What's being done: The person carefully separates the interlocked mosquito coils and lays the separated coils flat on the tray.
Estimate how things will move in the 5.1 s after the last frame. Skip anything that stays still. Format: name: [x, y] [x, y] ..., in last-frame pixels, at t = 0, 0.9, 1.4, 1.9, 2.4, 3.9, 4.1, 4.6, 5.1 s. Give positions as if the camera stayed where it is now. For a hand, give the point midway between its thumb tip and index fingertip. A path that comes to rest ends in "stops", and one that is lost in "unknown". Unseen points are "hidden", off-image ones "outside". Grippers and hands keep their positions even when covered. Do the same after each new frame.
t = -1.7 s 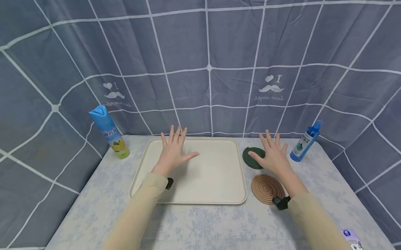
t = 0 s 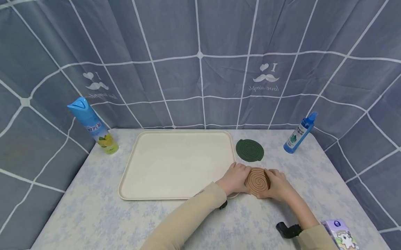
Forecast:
brown mosquito coil: [258, 181] [261, 181] [248, 170] [220, 169] [218, 173] [212, 169] [214, 174] [213, 171] [212, 175]
brown mosquito coil: [258, 181] [261, 181] [248, 170] [220, 169] [218, 173] [212, 169] [214, 174] [213, 171] [213, 175]
left hand: [250, 182] [253, 179] [240, 168] [219, 162] [217, 167] [209, 165] [213, 172] [208, 164] [212, 171]
right hand: [259, 183] [262, 173] [252, 162] [226, 164] [228, 165] [223, 169] [223, 169] [222, 168] [220, 171]

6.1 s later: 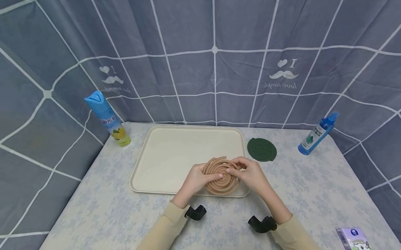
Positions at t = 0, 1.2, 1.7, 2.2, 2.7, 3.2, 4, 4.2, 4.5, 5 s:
brown mosquito coil: [221, 176] [217, 165] [220, 172] [217, 180] [217, 176] [218, 174] [216, 172] [216, 177] [215, 183] [215, 182]
brown mosquito coil: [222, 176] [218, 165] [222, 172] [221, 178] [220, 174] [220, 172] [219, 170] [219, 176] [217, 181] [219, 181]
left hand: [220, 173] [212, 160] [217, 167] [218, 165] [215, 159] [210, 160] [206, 161] [205, 160] [212, 164] [212, 166]

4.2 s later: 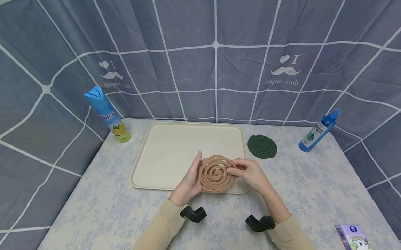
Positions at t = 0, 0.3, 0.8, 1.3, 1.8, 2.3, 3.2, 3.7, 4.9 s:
brown mosquito coil: [216, 174] [215, 180] [214, 180] [202, 168] [198, 162] [198, 162] [185, 165] [186, 169] [187, 171]
brown mosquito coil: [219, 173] [217, 178] [218, 179] [221, 171] [227, 162] [230, 161] [227, 166] [226, 169] [225, 173]
left hand: [205, 157] [212, 161] [212, 163] [193, 155] [185, 154] [184, 158] [174, 155] [177, 158] [185, 172]
right hand: [225, 169] [223, 172] [224, 172] [228, 166] [235, 159] [237, 159] [234, 160] [232, 163] [231, 170]

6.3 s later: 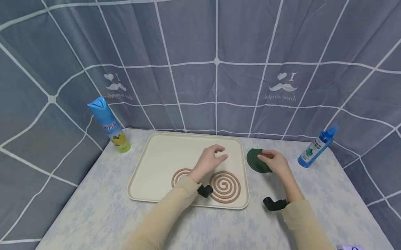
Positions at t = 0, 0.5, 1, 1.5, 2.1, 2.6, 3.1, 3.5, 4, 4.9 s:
green mosquito coil: [258, 160] [261, 161] [261, 161] [262, 159] [256, 152] [233, 165] [226, 177] [218, 164] [218, 170] [219, 180]
green mosquito coil: [258, 160] [261, 161] [261, 161] [262, 159] [256, 152] [233, 165] [226, 177] [218, 164] [218, 170] [219, 180]
left hand: [224, 153] [251, 160] [250, 162] [251, 159] [248, 148] [232, 162] [225, 170] [214, 160] [216, 165] [221, 177]
right hand: [259, 154] [268, 158] [265, 160] [268, 156] [258, 151] [238, 162] [234, 163] [232, 170] [229, 175] [226, 173]

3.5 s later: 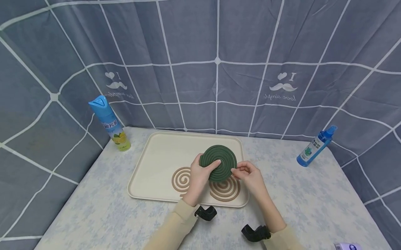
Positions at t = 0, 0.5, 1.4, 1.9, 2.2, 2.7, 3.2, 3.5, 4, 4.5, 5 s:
green mosquito coil: [219, 163] [218, 169] [220, 179] [218, 172] [219, 178] [219, 174] [219, 177] [220, 179] [217, 169] [219, 173] [218, 185]
green mosquito coil: [219, 163] [218, 169] [220, 179] [219, 172] [221, 178] [220, 174] [221, 177] [221, 180] [219, 169] [222, 173] [221, 184]
left hand: [215, 159] [216, 164] [222, 175] [217, 168] [220, 175] [218, 169] [219, 175] [220, 177] [215, 165] [217, 167] [215, 170]
right hand: [232, 169] [230, 174] [226, 172] [227, 171] [226, 173] [227, 170] [226, 174] [225, 174] [223, 171] [226, 174] [224, 182]

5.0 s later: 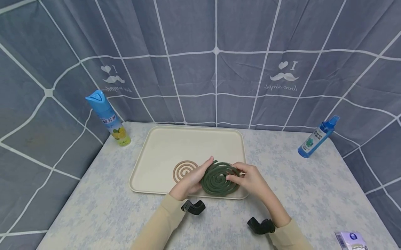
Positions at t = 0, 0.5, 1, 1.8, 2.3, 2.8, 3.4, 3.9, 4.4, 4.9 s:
green mosquito coil: [219, 178] [216, 170] [217, 170] [216, 174] [216, 176] [217, 173] [212, 172] [205, 164] [202, 154] [193, 144]
green mosquito coil: [221, 178] [220, 168] [220, 168] [219, 172] [219, 173] [220, 171] [222, 172] [224, 161] [227, 150] [227, 144]
left hand: [215, 164] [206, 155] [207, 156] [209, 159] [210, 160] [207, 159] [202, 158] [195, 153] [187, 149] [180, 142]
right hand: [224, 176] [225, 170] [226, 169] [225, 172] [226, 172] [227, 169] [229, 170] [230, 163] [232, 152] [232, 146]

